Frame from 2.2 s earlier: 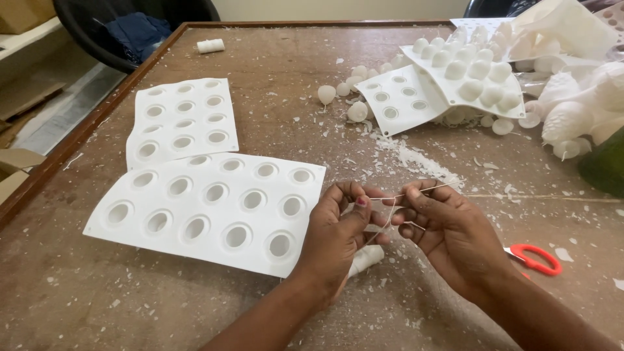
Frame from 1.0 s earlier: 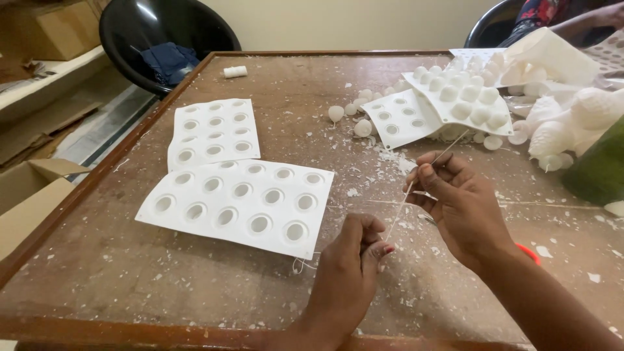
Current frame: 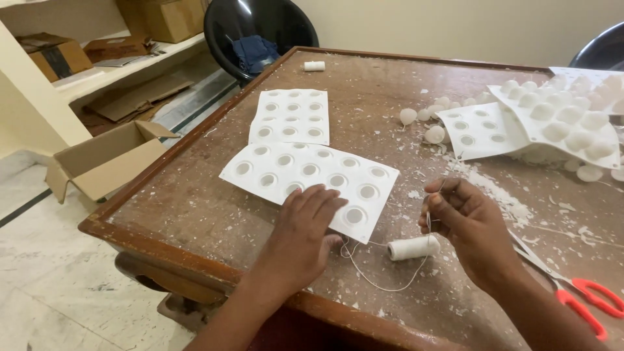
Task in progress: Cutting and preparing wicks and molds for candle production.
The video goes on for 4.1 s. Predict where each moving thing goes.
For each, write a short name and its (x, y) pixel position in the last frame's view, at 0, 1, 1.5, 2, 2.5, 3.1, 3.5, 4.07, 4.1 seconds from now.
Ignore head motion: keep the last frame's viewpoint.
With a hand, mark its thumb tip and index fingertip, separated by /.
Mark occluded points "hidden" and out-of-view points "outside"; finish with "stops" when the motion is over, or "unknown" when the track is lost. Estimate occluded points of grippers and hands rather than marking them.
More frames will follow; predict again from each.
large white silicone mold: (308, 185) (315, 170) (316, 170) (319, 175) (324, 177) (326, 177) (324, 176) (330, 181) (331, 181)
long metal needle: (435, 195) (390, 208) (389, 206) (395, 210) (398, 210) (397, 205) (399, 200) (402, 179) (404, 181)
left hand: (335, 231)/(345, 203) (364, 156)/(367, 156) (367, 157)/(370, 158) (379, 176)/(391, 168) (390, 195)/(400, 181) (387, 202)/(400, 183) (394, 204)/(395, 178) (393, 208)/(403, 200) (394, 208)/(404, 201)
right hand: (435, 199)/(427, 195) (391, 240)/(384, 239) (392, 236)/(386, 237) (400, 231)/(392, 232) (404, 216)/(419, 204) (403, 222)/(415, 189) (406, 218)/(416, 192) (433, 196)/(433, 180) (429, 195)/(426, 185)

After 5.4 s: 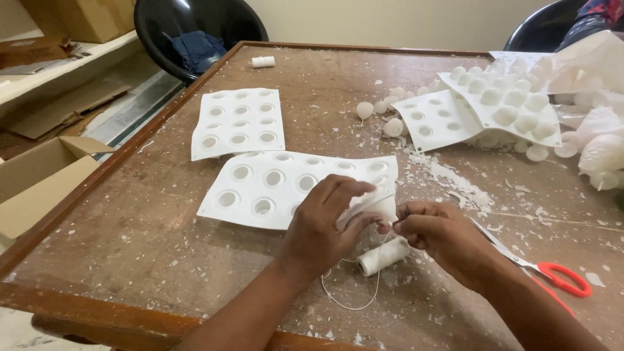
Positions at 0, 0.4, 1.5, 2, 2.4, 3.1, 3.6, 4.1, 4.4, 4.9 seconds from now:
large white silicone mold: (294, 188) (292, 187) (278, 189) (274, 189) (275, 190) (273, 191) (276, 191) (282, 189) (300, 190) (311, 196)
long metal needle: (390, 224) (403, 205) (424, 272) (424, 272) (424, 272) (424, 272) (424, 272) (443, 270) (494, 263) (534, 267)
orange-handled scissors: (531, 268) (531, 268) (468, 294) (422, 279) (431, 278) (444, 258) (495, 241) (513, 246) stops
left hand: (378, 221)/(368, 189) (377, 216)/(364, 186) (353, 197)/(351, 169) (353, 203)/(356, 177) (357, 205)/(358, 179) (349, 199)/(350, 175) (351, 200)/(349, 174) (352, 199)/(367, 175) (377, 235)/(391, 202) (420, 280)/(424, 272)
right hand: (399, 228)/(396, 233) (414, 217)/(406, 219) (493, 318)/(481, 280) (433, 285)/(436, 266) (449, 303)/(448, 264) (447, 282)/(458, 247) (514, 259)/(510, 258) (448, 247)/(450, 249) (453, 229)/(457, 228) (440, 218)/(436, 209)

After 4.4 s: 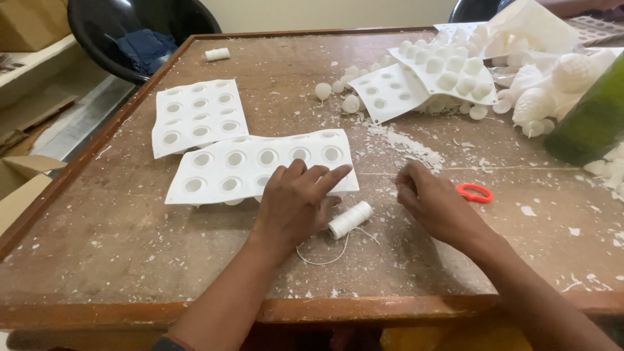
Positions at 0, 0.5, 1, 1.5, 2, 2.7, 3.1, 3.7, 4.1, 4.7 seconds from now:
large white silicone mold: (258, 168) (269, 172) (269, 172) (269, 172) (267, 167) (269, 208) (254, 260) (241, 256) stops
long metal needle: (392, 179) (420, 177) (425, 182) (404, 184) (377, 210) (366, 301) outside hidden hidden hidden
left hand: (335, 201)/(344, 169) (376, 234)/(380, 228) (352, 193)/(347, 193) (358, 197)/(353, 196) (343, 203)/(329, 180) (328, 230)/(329, 216) (322, 299)/(327, 284) (373, 345)/(367, 311) (353, 322)/(352, 312) (336, 319)/(347, 318)
right hand: (401, 187)/(405, 186) (387, 178)/(385, 171) (389, 181)/(380, 172) (368, 201)/(366, 196) (370, 209)/(367, 203) (382, 233)/(377, 226) (461, 265)/(456, 260) (385, 325)/(387, 317) (395, 319)/(390, 294) (412, 305)/(422, 287)

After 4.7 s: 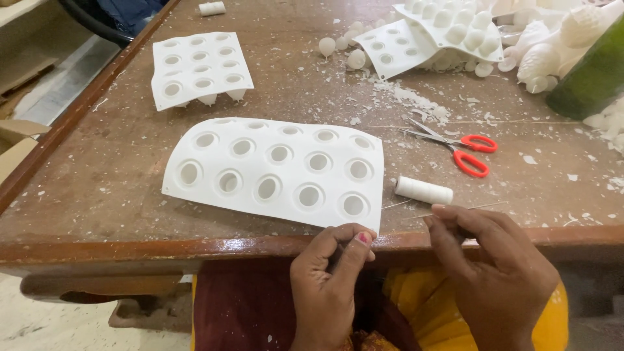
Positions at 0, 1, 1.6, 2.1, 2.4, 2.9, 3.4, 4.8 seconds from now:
long metal needle: (456, 211) (392, 253) (392, 256) (393, 257) (393, 258) (392, 257) (392, 257) (384, 259)
left hand: (363, 237)/(372, 236) (368, 245)/(368, 237) (369, 248)/(371, 243) (371, 251)/(374, 243) (369, 250)/(373, 244) (369, 250)/(371, 244) (369, 251)/(371, 244) (354, 244)/(357, 240)
right hand: (436, 220)/(447, 203) (422, 292)/(396, 259) (409, 287)/(397, 258) (411, 285)/(400, 257) (407, 277)/(411, 251) (408, 275)/(410, 252) (407, 278)/(405, 256) (399, 270)/(399, 251)

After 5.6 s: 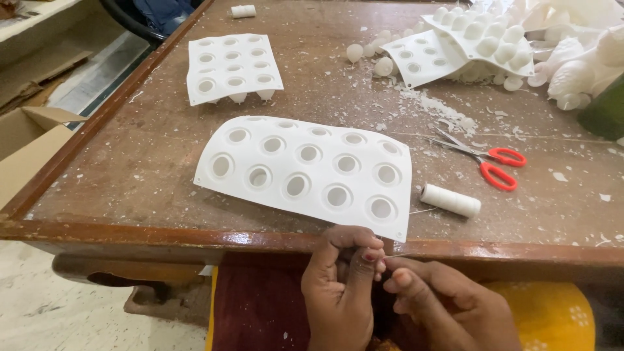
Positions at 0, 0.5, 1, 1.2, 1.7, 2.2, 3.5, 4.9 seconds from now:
large white silicone mold: (305, 172) (305, 172) (305, 172) (305, 172) (305, 172) (305, 172) (290, 148) (281, 147)
long metal needle: (392, 256) (425, 239) (447, 244) (461, 248) (504, 268) (489, 253) (487, 225) (346, 249)
left hand: (373, 248)/(373, 244) (384, 253)/(385, 253) (367, 249)/(366, 245) (368, 251)/(367, 245) (383, 260)/(382, 256) (398, 266)/(392, 261) (368, 161)/(368, 160) (304, 162)/(313, 162)
right hand: (399, 281)/(394, 271) (411, 258)/(403, 261) (429, 256)/(425, 252) (435, 259)/(429, 247) (459, 274)/(462, 264) (483, 266)/(479, 250) (458, 258)/(454, 241) (354, 276)/(348, 268)

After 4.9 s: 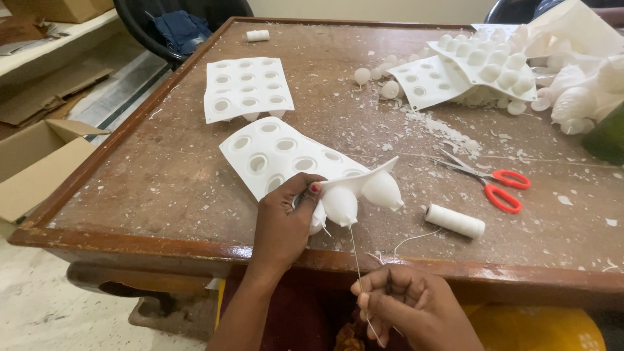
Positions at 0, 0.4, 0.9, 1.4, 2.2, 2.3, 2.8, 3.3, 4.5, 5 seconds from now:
large white silicone mold: (297, 168) (300, 171) (304, 170) (300, 164) (301, 165) (300, 164) (300, 163) (302, 166) (316, 171) (315, 174)
long metal needle: (358, 268) (359, 274) (362, 268) (351, 260) (347, 263) (346, 266) (353, 267) (353, 262) (356, 230) (361, 195)
left hand: (320, 183)/(327, 182) (328, 194)/(336, 189) (339, 227)/(330, 188) (310, 207)/(327, 178) (313, 208)/(332, 183) (314, 209)/(329, 181) (313, 206)/(328, 184) (316, 207)/(332, 186) (336, 234)/(339, 212) (338, 233)/(339, 215)
right hand: (366, 295)/(360, 288) (371, 302)/(365, 298) (374, 289)/(369, 283) (361, 285)/(356, 276) (356, 285)/(351, 280) (354, 287)/(351, 279) (361, 284)/(360, 280) (359, 273)/(355, 268) (368, 230)/(382, 224) (359, 196)/(361, 209)

